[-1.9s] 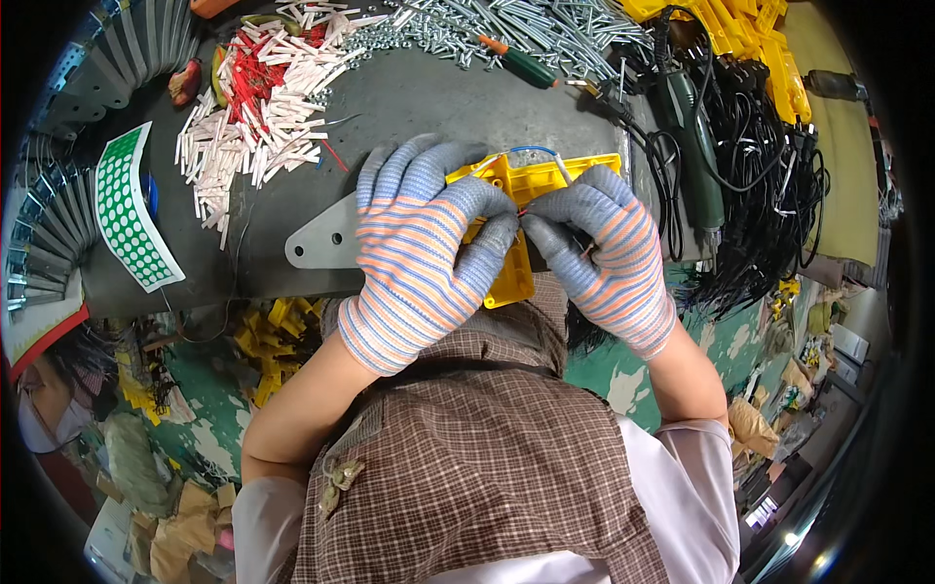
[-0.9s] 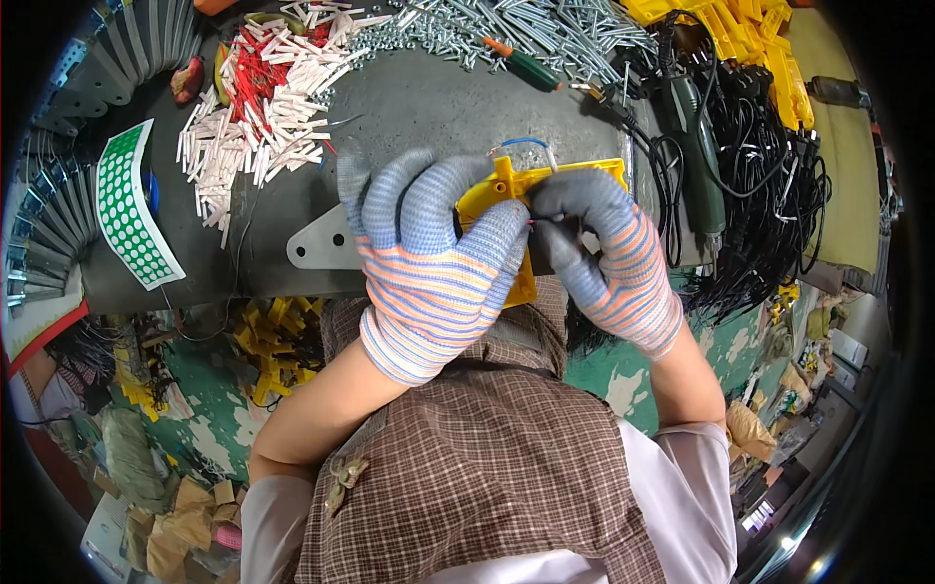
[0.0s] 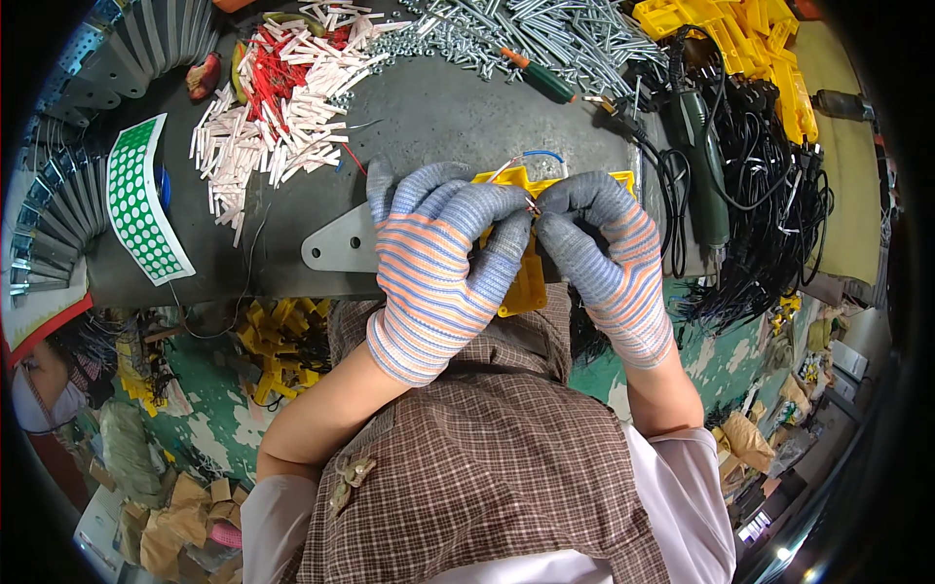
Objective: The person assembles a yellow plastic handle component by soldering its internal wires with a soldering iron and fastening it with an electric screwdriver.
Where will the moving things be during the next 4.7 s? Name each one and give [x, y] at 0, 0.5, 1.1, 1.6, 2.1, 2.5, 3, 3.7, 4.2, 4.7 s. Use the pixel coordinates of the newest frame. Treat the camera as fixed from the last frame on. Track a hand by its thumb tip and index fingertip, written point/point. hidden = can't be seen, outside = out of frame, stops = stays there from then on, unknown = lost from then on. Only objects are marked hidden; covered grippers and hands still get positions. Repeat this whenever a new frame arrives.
yellow handle shell with metal heating plate: [508, 222] [510, 223] [511, 224] [514, 226] [515, 227] [527, 222] [491, 216] [460, 225] [458, 204] [458, 204]
black power cord: [665, 204] [665, 207] [667, 196] [665, 176] [671, 192] [593, 263] [611, 186] [601, 207] [625, 243] [625, 243]
left hand: [519, 229]/[512, 204] [525, 231]/[523, 205] [530, 235]/[521, 216] [528, 236]/[522, 214] [519, 229]/[517, 208] [529, 223]/[526, 211] [481, 216]/[484, 199] [475, 224]/[456, 207] [329, 150]/[317, 134] [358, 233]/[346, 216]
right hand: [549, 228]/[542, 213] [546, 235]/[547, 224] [551, 237]/[553, 210] [564, 232]/[551, 214] [550, 229]/[547, 194] [586, 304]/[603, 271] [610, 200]/[618, 184] [595, 232]/[610, 201] [635, 133]/[638, 97] outside

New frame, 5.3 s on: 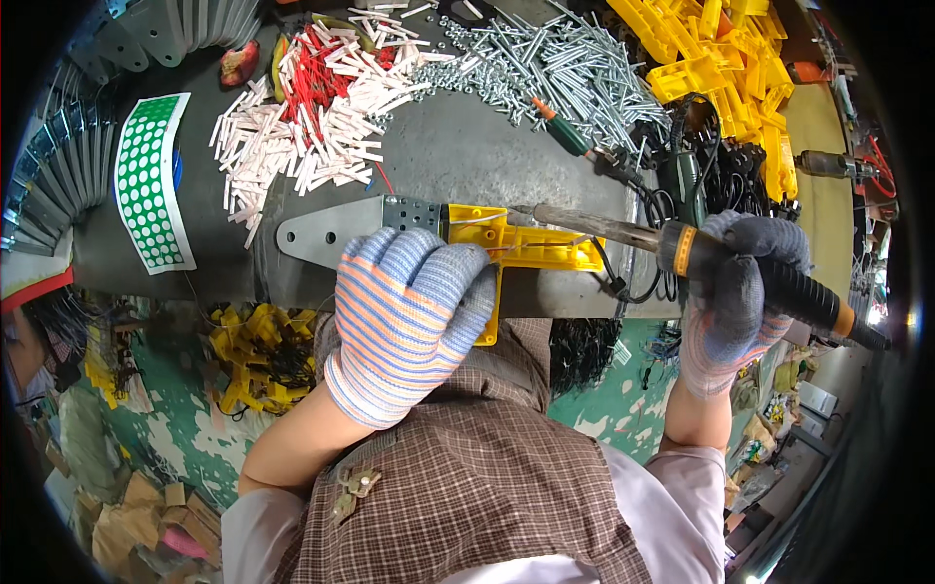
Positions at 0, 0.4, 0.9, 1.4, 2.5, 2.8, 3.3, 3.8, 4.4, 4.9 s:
black power cord: [617, 285] [617, 285] [617, 285] [617, 285] [617, 285] [617, 285] [617, 285] [617, 285] [617, 285] [585, 241]
black and orange soldering iron: [701, 257] [697, 254] [693, 256] [693, 264] [704, 311] [702, 312] [703, 323] [765, 175] outside outside
thin solder wire: [318, 310] [317, 307] [321, 304] [321, 304] [199, 301] [199, 301] [199, 303] [207, 309] [216, 316] [216, 316]
left hand: [480, 287]/[473, 259] [477, 275]/[467, 248] [481, 263]/[472, 244] [473, 259]/[471, 239] [473, 292]/[476, 270] [481, 288]/[476, 265] [477, 287]/[480, 270] [324, 22]/outside [400, 255]/[389, 218] [466, 156]/[476, 119]
right hand: [712, 263]/[740, 240] [703, 259]/[731, 234] [704, 268]/[734, 242] [707, 272]/[735, 248] [719, 327]/[753, 287] [722, 326]/[754, 288] [733, 333]/[755, 290] [795, 184]/[780, 156] outside [587, 255]/[595, 225]

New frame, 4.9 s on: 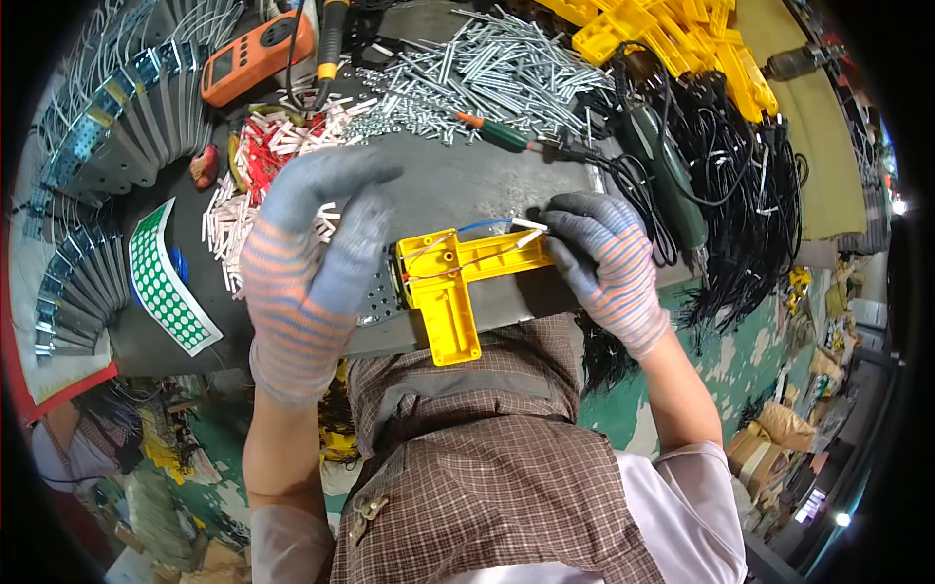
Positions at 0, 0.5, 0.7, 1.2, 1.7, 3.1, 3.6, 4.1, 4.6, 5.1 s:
yellow handle shell with metal heating plate: [435, 274] [451, 301] [476, 300] [476, 291] [478, 295] [478, 295] [478, 295] [471, 296] [473, 299] [476, 282]
black power cord: [558, 234] [576, 248] [591, 255] [575, 266] [566, 270] [571, 302] [618, 229] [618, 224] [617, 219] [598, 278]
left hand: [371, 204]/[372, 168] [540, 254]/[518, 252] [497, 272]/[490, 257] [479, 262]/[480, 240] [479, 263]/[489, 228] [480, 295]/[490, 276] [495, 258]/[488, 235] [482, 254]/[479, 233] [478, 244]/[469, 226] [473, 241]/[459, 220]
right hand: [558, 247]/[555, 216] [577, 254]/[577, 229] [592, 256]/[594, 237] [544, 265]/[544, 257] [534, 265]/[532, 254] [533, 300]/[535, 283] [499, 312]/[499, 288] [501, 289]/[508, 279] [503, 285]/[512, 266] [512, 226]/[525, 203]

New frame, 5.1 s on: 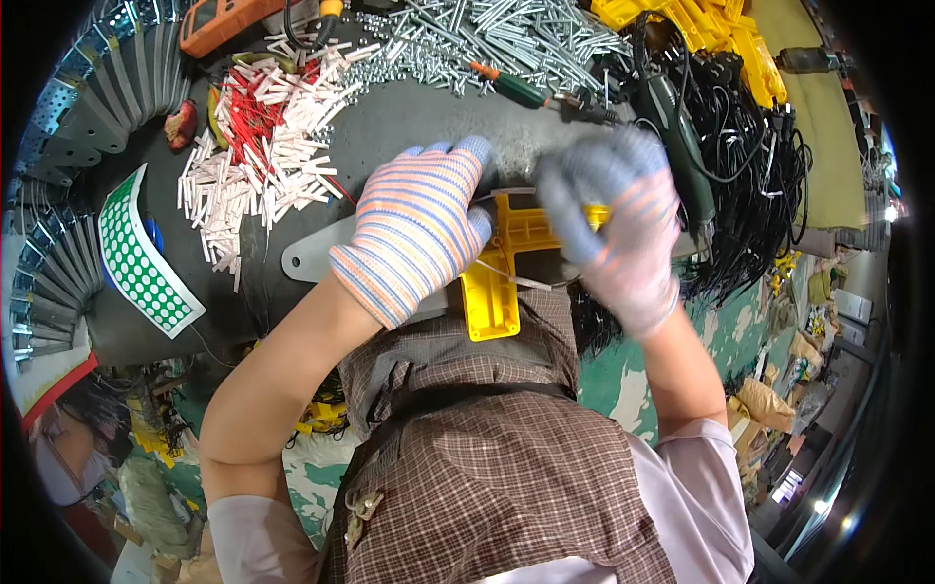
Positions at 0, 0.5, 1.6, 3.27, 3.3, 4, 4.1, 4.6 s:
yellow handle shell with metal heating plate: [489, 245] [485, 243] [393, 126] [450, 251] [451, 251] [471, 259] stops
black power cord: [570, 277] [570, 277] [570, 277] [596, 214] [597, 216] [583, 213] [587, 218] [562, 228]
green and orange screwdriver: [513, 88] [689, 173] [407, 117] [499, 71] stops
left hand: [483, 200]/[468, 177] [479, 203]/[463, 181] [714, 388]/[714, 318] [418, 288]/[401, 196] [418, 289]/[402, 197] [475, 273]/[479, 142] [517, 262]/[526, 132] [465, 305]/[479, 285]
right hand: [532, 185]/[546, 162] [749, 140]/[733, 76] [416, 67]/[375, 144] [606, 230]/[609, 206] [599, 227]/[600, 203] [600, 220]/[589, 206] [602, 222]/[589, 206] [540, 248]/[531, 216]

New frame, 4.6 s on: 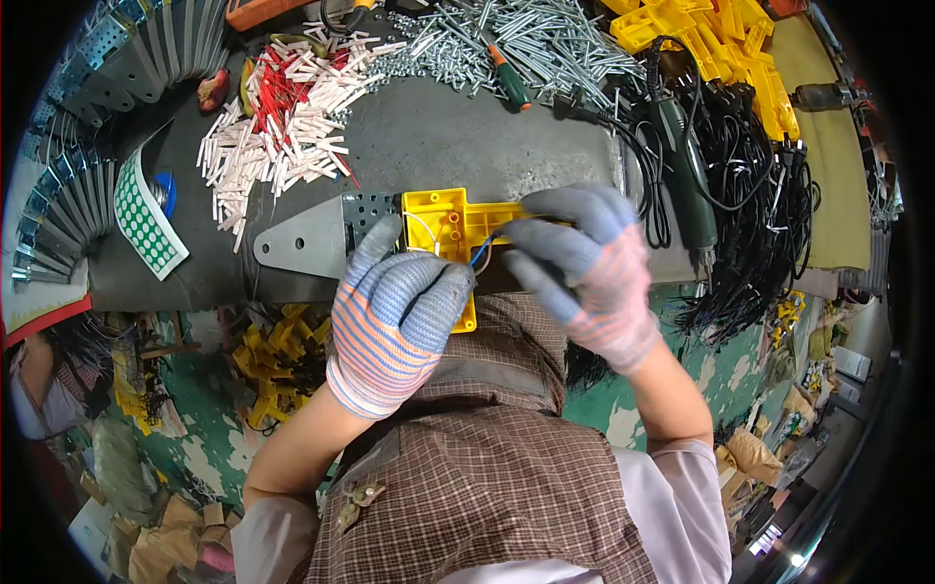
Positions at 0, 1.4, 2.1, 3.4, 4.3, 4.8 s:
yellow handle shell with metal heating plate: [437, 234] [455, 243] [462, 234] [444, 242] [441, 220] [437, 216]
black power cord: [549, 222] [625, 210] stops
yellow handle cover: hidden outside [674, 124] [473, 256] [466, 216] [472, 212]
left hand: [453, 300]/[467, 278] [451, 271]/[494, 219] [443, 258]/[486, 208] [418, 348]/[424, 333] [486, 310]/[498, 272] [494, 330]/[498, 287]
right hand: [532, 251]/[526, 218] outside [619, 173]/[633, 128] [507, 263]/[499, 199] [510, 218]/[501, 171] [500, 101]/[515, 77]

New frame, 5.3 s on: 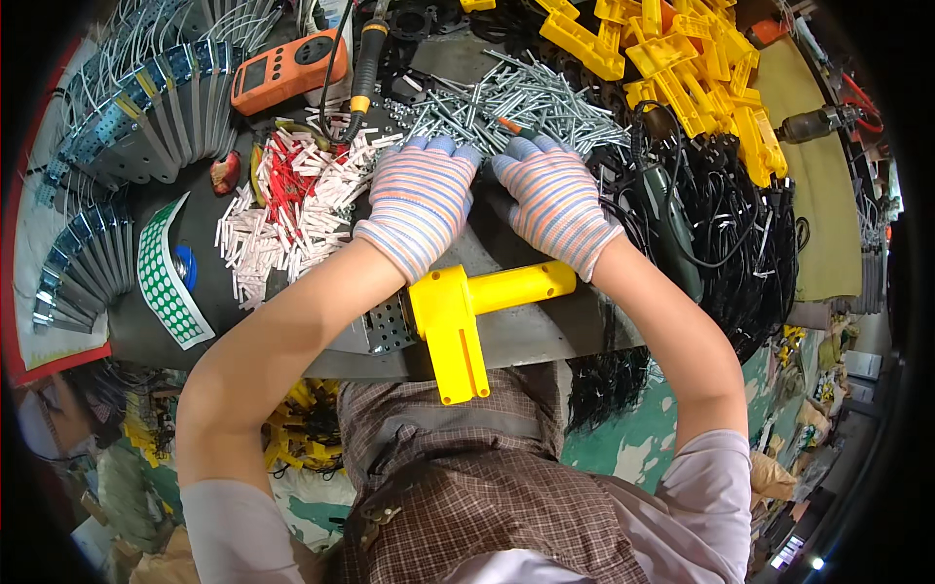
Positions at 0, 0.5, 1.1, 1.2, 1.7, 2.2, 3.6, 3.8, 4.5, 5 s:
left hand: [460, 191]/[461, 166] [449, 191]/[457, 175] [418, 198]/[420, 166] [413, 201]/[418, 167] [428, 202]/[432, 178] [416, 239]/[420, 214] [420, 288]/[433, 256] [445, 227]/[450, 205] [473, 174]/[483, 160] [466, 196]/[468, 180]
right hand: [510, 194]/[502, 173] [532, 196]/[537, 182] [493, 200]/[487, 186] [478, 195]/[465, 183] [529, 316]/[535, 298] [500, 391]/[503, 376] [515, 205]/[517, 187] [508, 173]/[504, 164] [554, 308]/[567, 289] [546, 312]/[555, 295]

